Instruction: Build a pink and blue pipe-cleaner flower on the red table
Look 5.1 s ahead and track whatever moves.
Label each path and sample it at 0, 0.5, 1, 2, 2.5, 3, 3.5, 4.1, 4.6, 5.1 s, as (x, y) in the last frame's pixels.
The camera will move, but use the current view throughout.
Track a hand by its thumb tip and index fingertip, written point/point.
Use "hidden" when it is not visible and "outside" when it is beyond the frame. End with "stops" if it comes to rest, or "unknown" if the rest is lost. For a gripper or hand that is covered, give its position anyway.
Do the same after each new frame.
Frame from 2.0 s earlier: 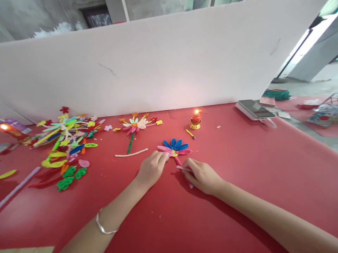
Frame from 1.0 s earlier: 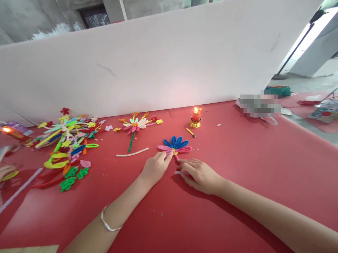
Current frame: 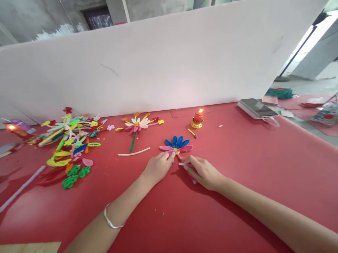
short translucent glue stick: (184, 164) (183, 159) (184, 158) (183, 158) (183, 158) (183, 157) (184, 157) (185, 156) (194, 148) (193, 148)
left hand: (170, 161)/(174, 152) (170, 160)/(175, 153) (169, 159)/(176, 151) (169, 159)/(176, 152) (169, 159)/(176, 151) (169, 159)/(176, 151) (175, 161)/(176, 152) (175, 161)/(176, 152) (182, 163)/(181, 146) (186, 166)/(184, 145)
right hand: (186, 166)/(183, 167) (185, 160)/(179, 156) (185, 159)/(184, 161) (185, 159)/(182, 160) (184, 158)/(180, 157) (185, 158)/(179, 153) (185, 158)/(179, 152) (187, 156)/(183, 157) (195, 148)/(192, 151) (197, 146)/(194, 154)

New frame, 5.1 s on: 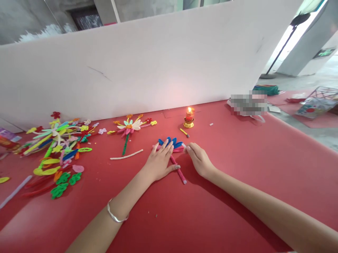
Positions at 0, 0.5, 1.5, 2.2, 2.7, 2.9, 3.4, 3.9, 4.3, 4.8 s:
short translucent glue stick: (185, 148) (184, 149) (183, 150) (183, 152) (181, 153) (182, 152) (192, 135) (198, 115) (194, 116) (195, 117)
blue pipe-cleaner petal: (70, 155) (70, 155) (70, 155) (70, 155) (71, 154) (75, 155) (121, 146) (145, 158) stops
left hand: (180, 167)/(177, 146) (178, 154)/(176, 152) (108, 148)/(108, 147) (95, 158)/(88, 156) (82, 152)/(78, 150) (82, 153)/(82, 154) (120, 147)/(122, 150) (145, 158)/(146, 162) stops
right hand: (188, 146)/(186, 154) (186, 149)/(184, 155) (185, 150)/(185, 157) (185, 151)/(186, 159) (185, 152)/(184, 159) (184, 152)/(185, 159) (194, 139)/(189, 135) (199, 119)/(198, 119) (197, 120)/(194, 122) (198, 119)/(194, 122)

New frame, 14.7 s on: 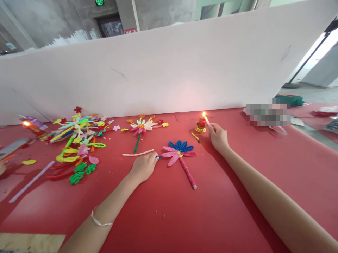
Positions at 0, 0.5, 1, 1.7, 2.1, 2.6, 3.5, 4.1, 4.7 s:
short translucent glue stick: (208, 122) (208, 122) (207, 122) (208, 121) (208, 122) (208, 122) (182, 165) (182, 168) (183, 168)
blue pipe-cleaner petal: (158, 157) (158, 157) (158, 157) (158, 157) (158, 158) (157, 156) (174, 169) stops
left hand: (158, 157)/(156, 160) (158, 157)/(156, 160) (157, 157)/(155, 160) (156, 157)/(156, 160) (156, 157)/(156, 160) (155, 156)/(156, 158) (178, 170)/(175, 175) (178, 171)/(178, 179) (179, 172)/(179, 181)
right hand: (210, 124)/(206, 128) (207, 126)/(207, 127) (209, 124)/(206, 128) (209, 125)/(206, 128) (208, 125)/(205, 128) (210, 127)/(205, 130) (187, 167)/(189, 177) (186, 169)/(188, 177) (189, 171)/(187, 176)

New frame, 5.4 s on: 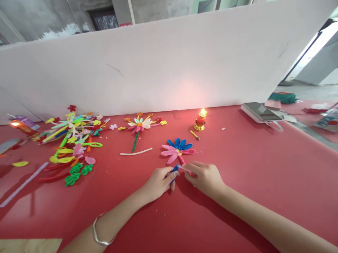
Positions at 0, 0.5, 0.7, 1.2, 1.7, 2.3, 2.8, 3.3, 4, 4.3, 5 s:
short translucent glue stick: (182, 167) (182, 167) (182, 168) (182, 168) (182, 168) (186, 160) (191, 154) (183, 167) (195, 151) (190, 152) (184, 155)
blue pipe-cleaner petal: (175, 169) (176, 169) (176, 169) (176, 170) (177, 170) (176, 167) (166, 158) (164, 154) (172, 153) stops
left hand: (179, 171)/(178, 182) (179, 172)/(177, 182) (178, 172)/(176, 183) (175, 174)/(173, 183) (174, 176)/(176, 180) (175, 170)/(176, 176) (165, 160)/(167, 168) (157, 159)/(163, 153) (167, 159)/(174, 155) (169, 158)/(174, 155) (173, 157)/(171, 157)
right hand: (189, 170)/(186, 172) (190, 169)/(191, 176) (190, 169)/(191, 175) (189, 170)/(192, 175) (189, 170)/(190, 174) (191, 162)/(189, 164) (194, 156)/(193, 164) (186, 170)/(181, 176) (196, 152)/(187, 159) (192, 153)/(186, 158) (186, 156)/(185, 161)

